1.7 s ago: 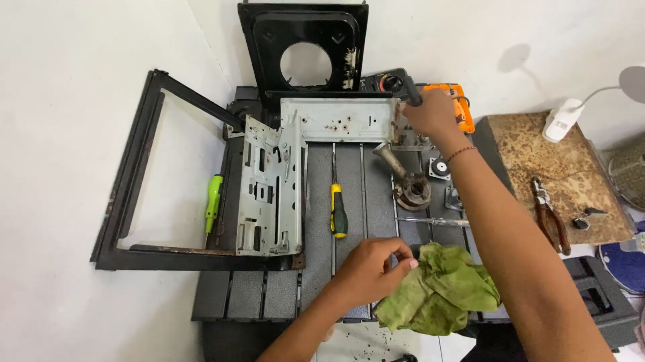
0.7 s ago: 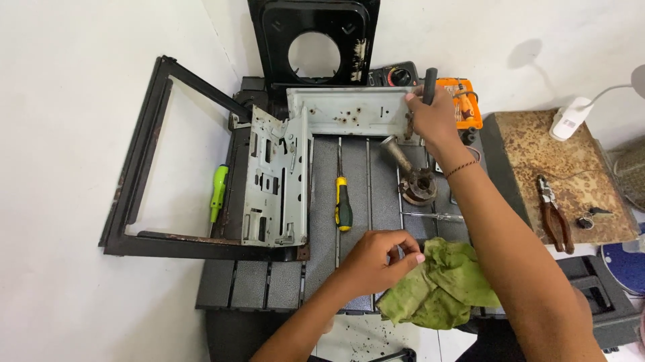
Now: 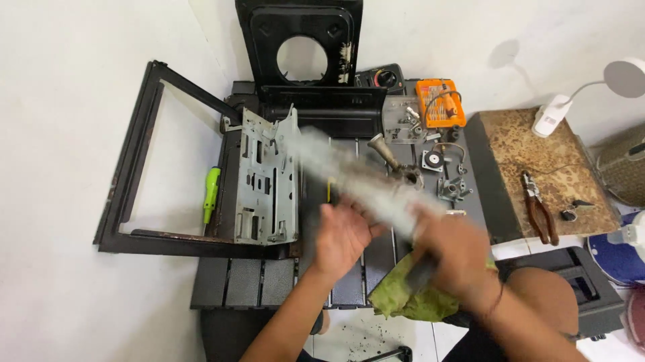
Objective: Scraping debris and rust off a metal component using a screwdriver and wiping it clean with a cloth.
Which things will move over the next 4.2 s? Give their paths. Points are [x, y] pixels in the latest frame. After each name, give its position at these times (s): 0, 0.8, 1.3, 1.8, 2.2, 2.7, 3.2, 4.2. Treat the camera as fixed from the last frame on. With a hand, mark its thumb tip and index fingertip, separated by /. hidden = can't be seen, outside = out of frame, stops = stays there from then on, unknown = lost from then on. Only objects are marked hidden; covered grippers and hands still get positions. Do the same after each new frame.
rusty light-grey rectangular metal plate: [368, 186] [363, 215] [375, 245] [386, 251] [387, 255] [388, 257] [388, 257] [385, 253]
black-handled screwdriver: [420, 273] [473, 198] [433, 213] [430, 212] [426, 217] [423, 222] [418, 224] [420, 217]
left hand: [323, 203]/[364, 182] [338, 196]/[391, 198] [357, 213]/[402, 235] [381, 228]/[403, 235] [377, 230]/[398, 241] [382, 232]/[392, 238] [378, 236]/[400, 246] [391, 226]/[405, 239]
right hand: [423, 235]/[415, 255] [499, 180]/[451, 197] [416, 219]/[428, 197] [413, 225]/[420, 208] [410, 231]/[413, 218] [405, 237]/[405, 222] [402, 241]/[403, 226] [404, 233]/[403, 218]

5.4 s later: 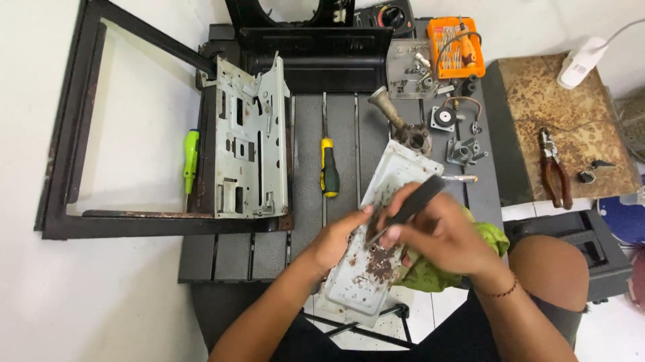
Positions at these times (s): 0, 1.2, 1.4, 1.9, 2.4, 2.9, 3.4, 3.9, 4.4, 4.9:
black-handled screwdriver: [406, 211] [417, 207] [413, 211] [434, 192] [438, 189] [440, 189] [416, 201] [422, 199] [431, 188] [429, 204]
left hand: [373, 202]/[387, 215] [377, 205]/[400, 216] [381, 202]/[400, 217] [373, 202]/[400, 215] [377, 197]/[408, 211] [371, 198]/[401, 208] [376, 198]/[403, 212] [377, 201]/[401, 215] [374, 200]/[406, 215] [380, 206]/[409, 220]
right hand: [387, 231]/[384, 214] [397, 226]/[397, 208] [395, 231]/[393, 214] [409, 213]/[410, 194] [420, 203]/[421, 191] [420, 205]/[422, 188] [396, 222]/[396, 203] [401, 215]/[402, 198] [415, 204]/[418, 188] [406, 224]/[410, 205]

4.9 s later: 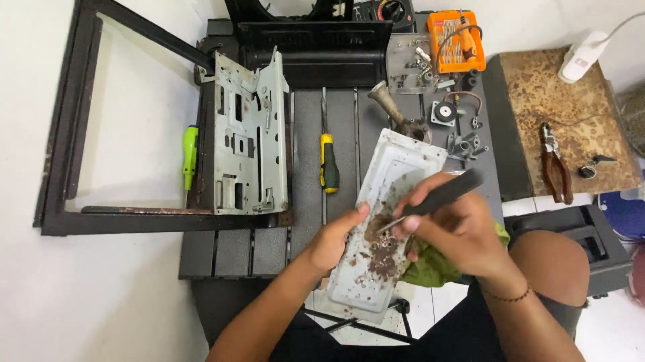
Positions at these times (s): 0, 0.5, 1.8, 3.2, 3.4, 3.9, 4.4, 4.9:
rusty light-grey rectangular metal plate: [386, 222] [382, 218] stops
black-handled screwdriver: [430, 202] [399, 237] [429, 204] [417, 219] [423, 215] [416, 219] [414, 230] [414, 227]
left hand: [381, 205]/[410, 218] [359, 202]/[395, 223] [357, 196]/[394, 191] [364, 201]/[376, 184] [367, 207]/[374, 189] [372, 199]/[385, 180] [362, 197]/[376, 185] [368, 194]/[391, 187]
right hand: [407, 223]/[411, 203] [379, 256]/[380, 244] [409, 220]/[415, 208] [398, 238]/[399, 222] [400, 234]/[401, 219] [394, 240]/[395, 224] [392, 253]/[389, 243] [392, 247]/[393, 235]

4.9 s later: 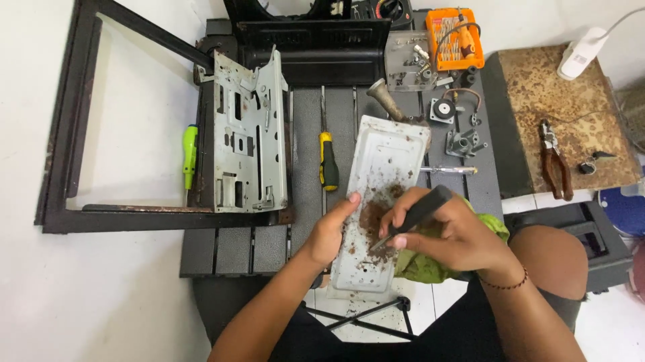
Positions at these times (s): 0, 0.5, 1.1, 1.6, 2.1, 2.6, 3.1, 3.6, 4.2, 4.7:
rusty light-grey rectangular metal plate: [378, 208] [378, 206] [375, 205] [368, 201] [363, 199] [360, 197] [363, 202] [364, 199] [365, 198] [374, 206]
black-handled screwdriver: [411, 219] [415, 216] [421, 217] [419, 215] [395, 261] [426, 191] [425, 200] [418, 197] [418, 202] [445, 184]
left hand: [365, 188]/[389, 181] [368, 184]/[392, 175] [362, 190]/[382, 176] [362, 192]/[375, 174] [342, 188]/[390, 184] [355, 197]/[367, 179] [360, 203]/[358, 189] [360, 201]/[352, 189] [372, 192]/[338, 185] [373, 208]/[339, 199]
right hand: [390, 240]/[390, 228] [393, 235]/[389, 223] [399, 238]/[397, 228] [399, 234]/[398, 223] [383, 281]/[380, 270] [415, 203]/[418, 169] [410, 217]/[415, 200] [401, 214]/[410, 194] [395, 222]/[407, 201] [421, 198]/[440, 176]

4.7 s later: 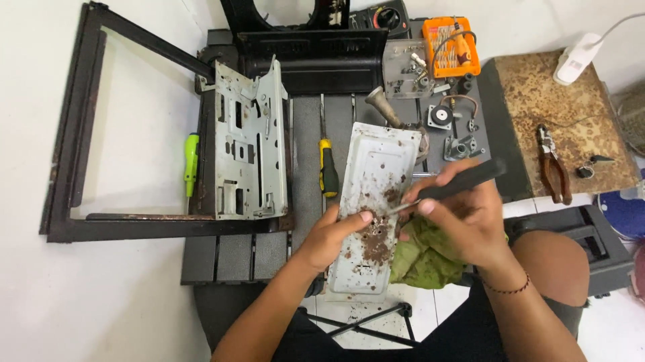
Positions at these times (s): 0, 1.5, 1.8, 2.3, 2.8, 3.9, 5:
rusty light-grey rectangular metal plate: [373, 211] [375, 215] [373, 216] [376, 217] [379, 220] [381, 221] [380, 230]
black-handled screwdriver: [442, 189] [460, 172] [455, 171] [459, 170] [444, 177] [450, 172] [478, 169]
left hand: [372, 213]/[338, 204] [369, 217]/[351, 206] [383, 207]/[351, 196] [373, 215]/[355, 207] [381, 220]/[367, 213] [392, 217]/[370, 211] [382, 230]/[408, 216]
right hand: [419, 203]/[437, 181] [438, 181]/[460, 162] [437, 177]/[458, 159] [438, 179]/[460, 163] [422, 185]/[443, 165] [428, 181]/[446, 165] [459, 180]/[476, 161]

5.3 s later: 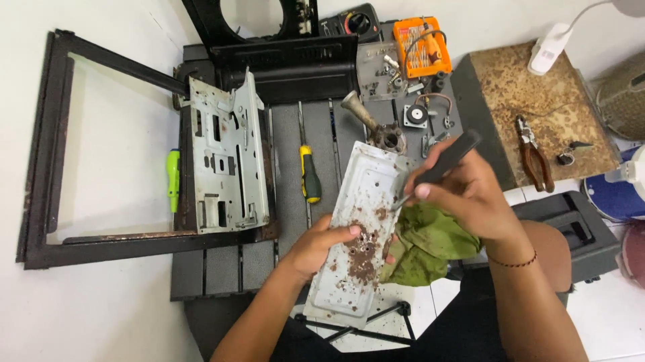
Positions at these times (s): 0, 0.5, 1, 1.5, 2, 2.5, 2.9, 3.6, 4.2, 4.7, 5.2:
rusty light-grey rectangular metal plate: [360, 233] [349, 226] [344, 220] [345, 218] [341, 218] [339, 220] [337, 214] [337, 213] [337, 214] [340, 218] [344, 214]
black-handled screwdriver: [435, 172] [427, 182] [418, 188] [424, 184] [405, 209] [414, 203] [424, 185] [411, 195] [407, 201] [426, 182] [426, 181]
left hand: [360, 230]/[348, 216] [373, 214]/[376, 204] [364, 212]/[369, 200] [348, 215]/[343, 202] [350, 207]/[351, 191] [342, 209]/[359, 191] [340, 206]/[358, 186] [339, 206]/[348, 194] [336, 206]/[334, 198] [353, 207]/[351, 195] [344, 213]/[337, 202]
right hand: [418, 190]/[426, 169] [412, 196]/[418, 173] [400, 208]/[405, 185] [400, 202]/[408, 178] [384, 231]/[389, 210] [395, 222]/[406, 200] [405, 202]/[419, 182] [390, 216]/[395, 193] [382, 221]/[389, 199] [407, 194]/[421, 173] [404, 193]/[417, 172]

